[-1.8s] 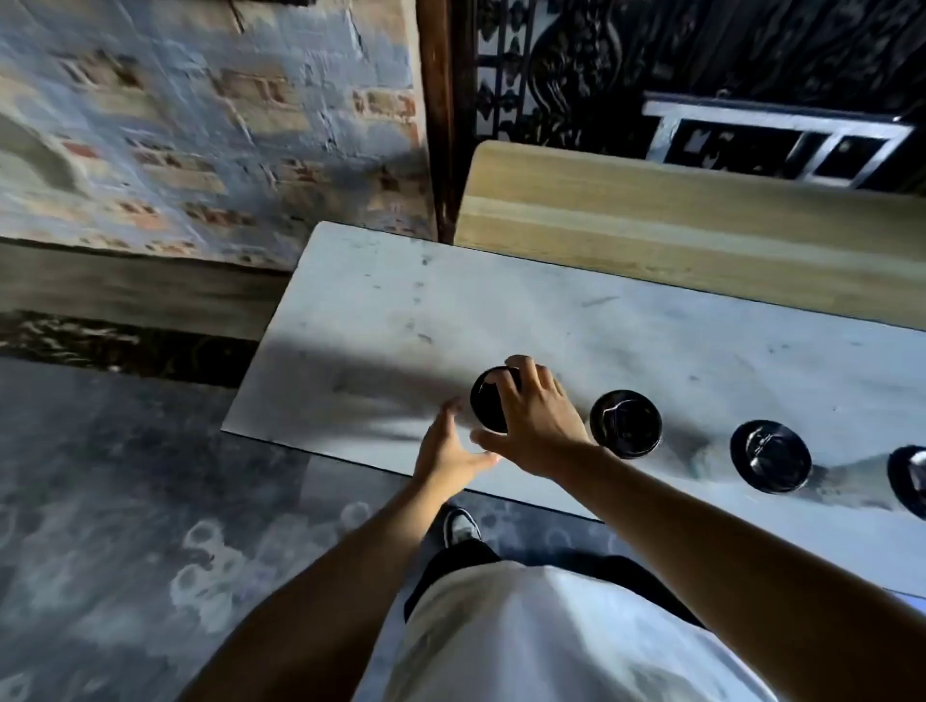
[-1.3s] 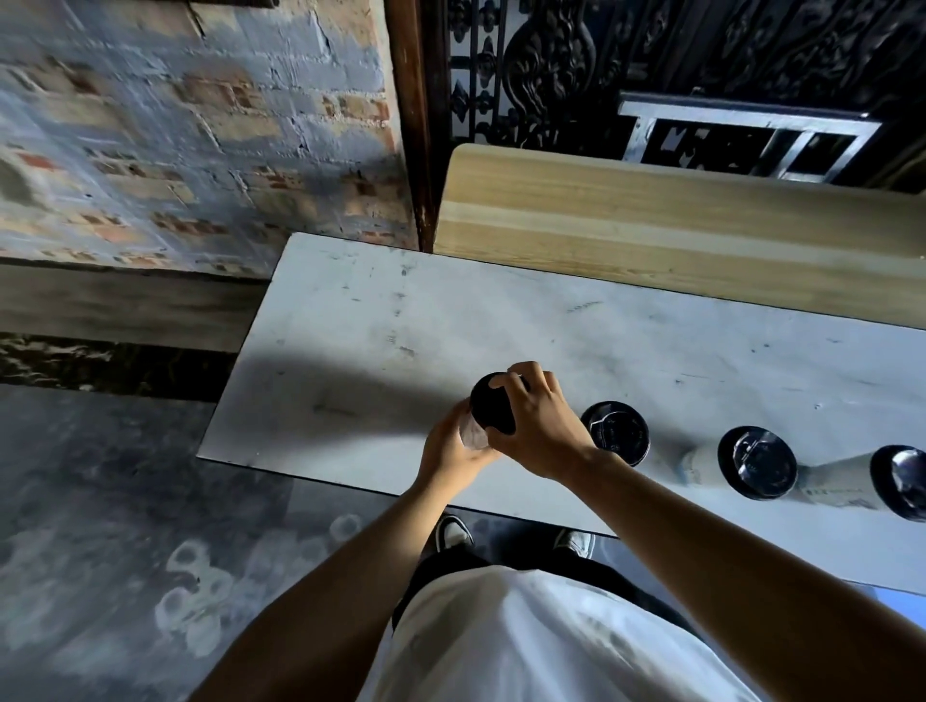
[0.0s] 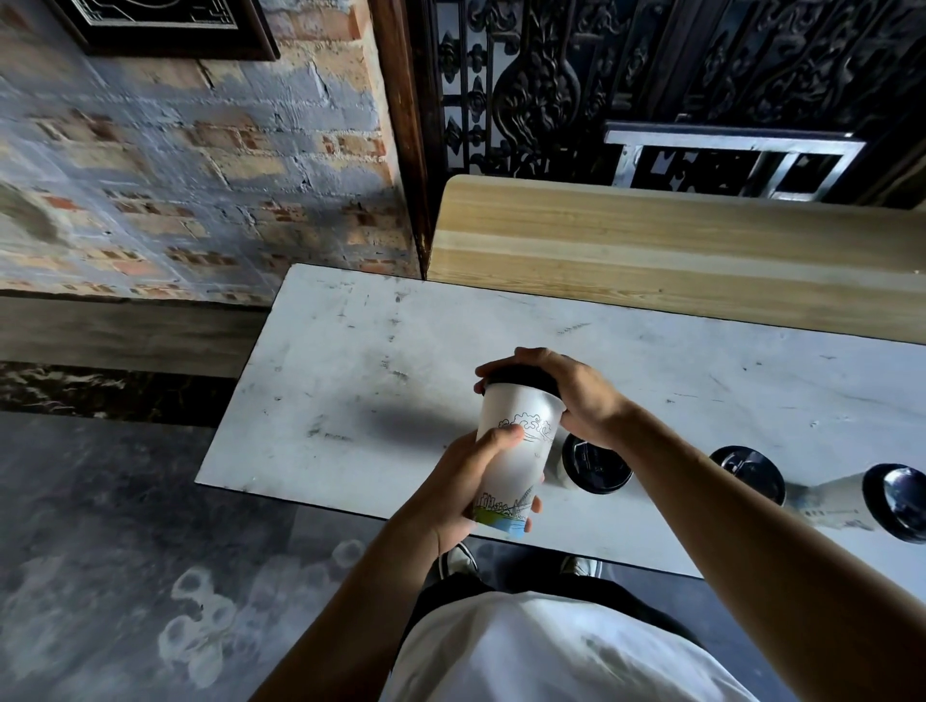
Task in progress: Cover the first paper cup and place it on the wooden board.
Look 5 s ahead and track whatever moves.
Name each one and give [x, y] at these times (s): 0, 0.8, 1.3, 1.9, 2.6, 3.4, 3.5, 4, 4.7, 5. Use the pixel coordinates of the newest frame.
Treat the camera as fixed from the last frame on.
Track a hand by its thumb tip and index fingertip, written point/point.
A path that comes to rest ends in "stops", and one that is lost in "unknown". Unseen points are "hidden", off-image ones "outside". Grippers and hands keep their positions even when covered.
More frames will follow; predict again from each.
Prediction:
white paper cup with black lid: [515, 446] [519, 446] [500, 416] [515, 420] [521, 425] [515, 411] [515, 412] [514, 407] [523, 404] [515, 403]
left hand: [527, 434]/[537, 450] [534, 425]/[553, 448] [476, 375]/[535, 403] [477, 372]/[488, 420] [497, 392]/[500, 376] [468, 395]/[491, 387] [468, 399]/[486, 390] [479, 392]/[478, 389] [469, 403]/[498, 381] [480, 386]/[486, 382]
right hand: [519, 354]/[484, 375] [522, 363]/[491, 380] [545, 377]/[515, 383] [551, 381]/[509, 389] [542, 399]/[503, 399] [542, 396]/[516, 383] [545, 398]/[521, 377] [543, 407]/[525, 382] [553, 390]/[535, 357] [543, 415]/[539, 360]

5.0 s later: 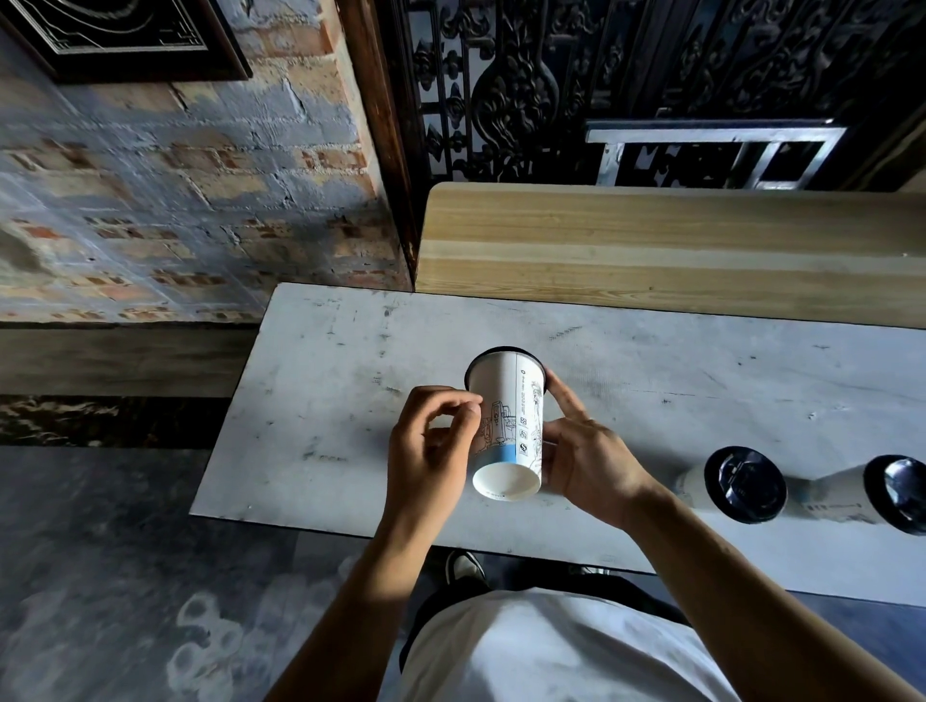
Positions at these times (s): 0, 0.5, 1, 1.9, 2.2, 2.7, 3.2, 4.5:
white paper cup with black lid: [506, 423] [506, 419] [518, 416] [514, 417] [512, 409] [515, 408] [523, 398] [476, 289]
left hand: [470, 407]/[476, 402] [476, 409]/[470, 404] [466, 418]/[476, 375] [490, 421]/[481, 410] [483, 421]/[476, 404] [478, 422]/[477, 391] [489, 411]/[490, 394] [462, 324]/[452, 290]
right hand: [537, 430]/[529, 374] [537, 422]/[520, 383] [546, 427]/[542, 364] [550, 416]/[541, 373] [543, 398]/[531, 371] [544, 398]/[523, 382] [546, 400]/[528, 374] [476, 320]/[482, 292]

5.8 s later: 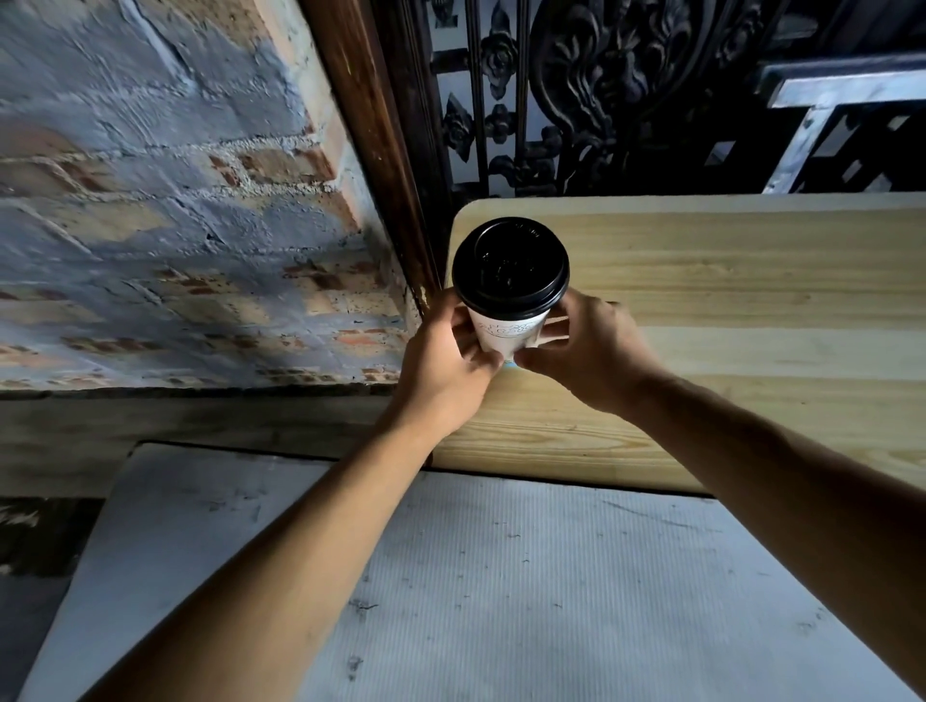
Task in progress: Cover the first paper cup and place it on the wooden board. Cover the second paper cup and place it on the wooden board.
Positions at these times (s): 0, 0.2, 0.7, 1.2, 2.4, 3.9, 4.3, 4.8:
left hand: [496, 362]/[476, 300] [500, 375]/[462, 301] [559, 492]/[468, 368] unknown
right hand: [525, 359]/[533, 321] [523, 371]/[535, 309] [589, 462]/[624, 360] unknown

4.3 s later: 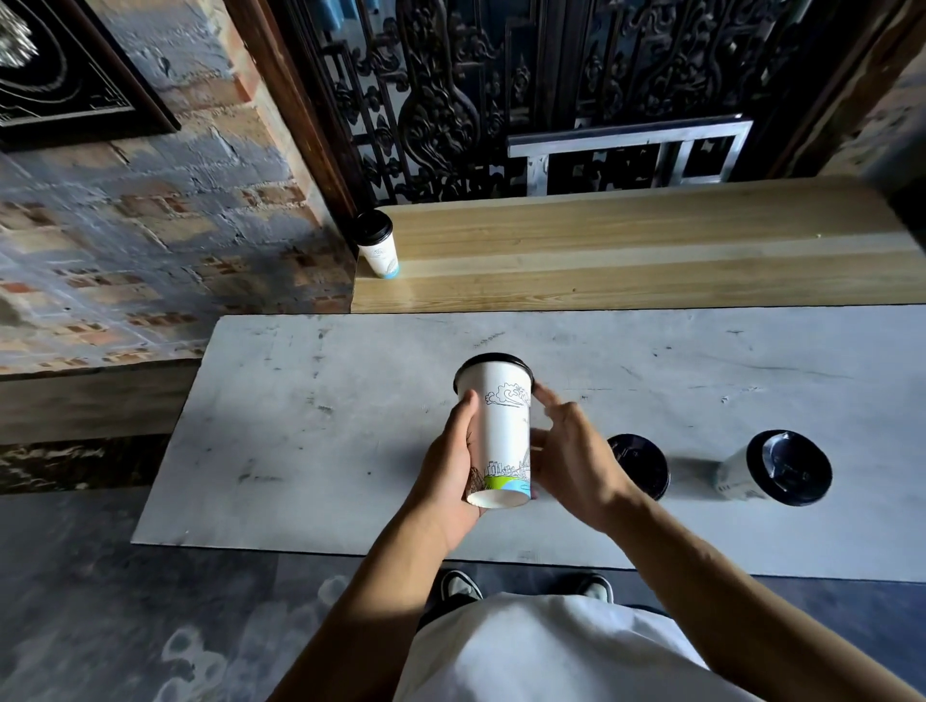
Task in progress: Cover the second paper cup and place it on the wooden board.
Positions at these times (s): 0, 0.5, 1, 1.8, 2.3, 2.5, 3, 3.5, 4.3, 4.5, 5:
white paper cup with black lid: [498, 430] [503, 429] [507, 438] [520, 425] [521, 427] [518, 427] [514, 423] [515, 425] [510, 428] [511, 430] [516, 436]
left hand: [483, 393]/[520, 413] [480, 388]/[499, 447] [474, 399]/[488, 388] [484, 406]/[491, 386] [472, 424]/[497, 394] [476, 413]/[490, 398] [479, 409]/[483, 399] [469, 421]/[483, 402] [473, 425]/[479, 413] [475, 427]/[480, 417] [467, 452]/[489, 418]
right hand: [541, 403]/[513, 388] [537, 422]/[525, 384] [532, 414]/[510, 402] [551, 400]/[523, 399] [555, 403]/[533, 395] [553, 401]/[534, 380] [548, 423]/[537, 386] [550, 411]/[536, 385] [546, 428]/[538, 385] [547, 428]/[538, 388] [548, 414]/[532, 389]

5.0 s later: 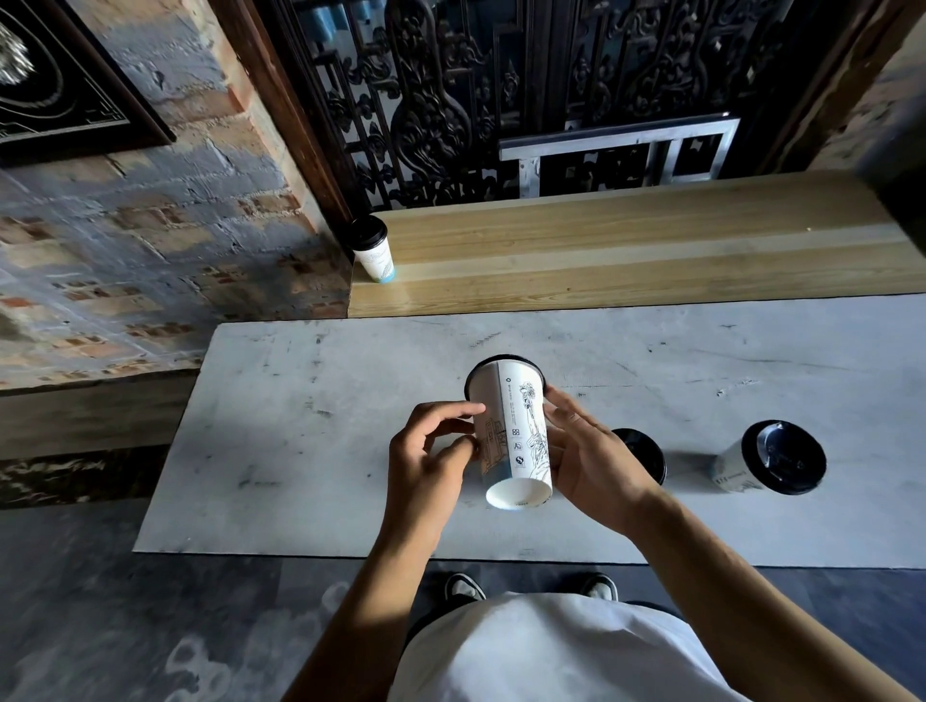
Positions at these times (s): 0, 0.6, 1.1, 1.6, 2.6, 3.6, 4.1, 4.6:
white paper cup with black lid: [512, 431] [508, 424] [513, 420] [517, 422] [519, 413] [477, 401] [454, 358] [483, 264]
left hand: [463, 448]/[484, 413] [478, 414]/[474, 416] [482, 422]/[476, 412] [469, 438]/[485, 414] [476, 437]/[486, 411] [452, 425]/[450, 409] [439, 387]/[435, 363] [481, 305]/[466, 278]
right hand: [542, 408]/[527, 385] [540, 425]/[530, 379] [543, 414]/[522, 394] [546, 427]/[535, 378] [555, 419]/[531, 387] [510, 414]/[500, 384] [475, 385]/[468, 367] [492, 300]/[492, 277]

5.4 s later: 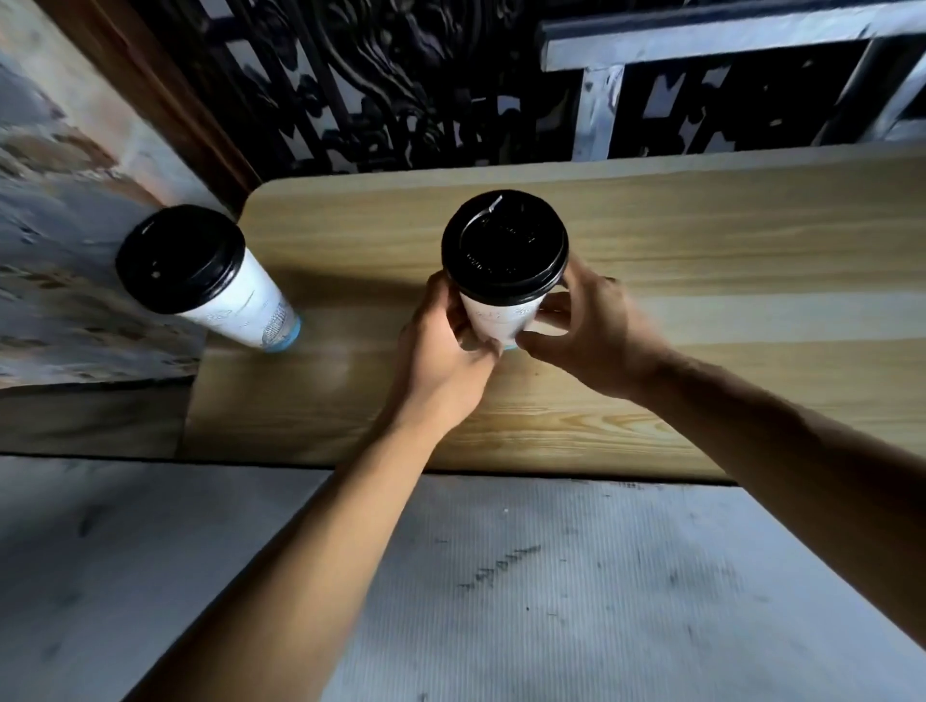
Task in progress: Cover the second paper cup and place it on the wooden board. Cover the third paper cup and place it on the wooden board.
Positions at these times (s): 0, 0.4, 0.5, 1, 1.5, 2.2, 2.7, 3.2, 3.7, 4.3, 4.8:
left hand: [494, 349]/[473, 288] [499, 362]/[457, 285] [501, 371]/[439, 282] [514, 701]/[486, 529] outside unknown
right hand: [520, 336]/[528, 268] [529, 355]/[551, 259] [539, 369]/[572, 262] [778, 693]/[778, 543] unknown

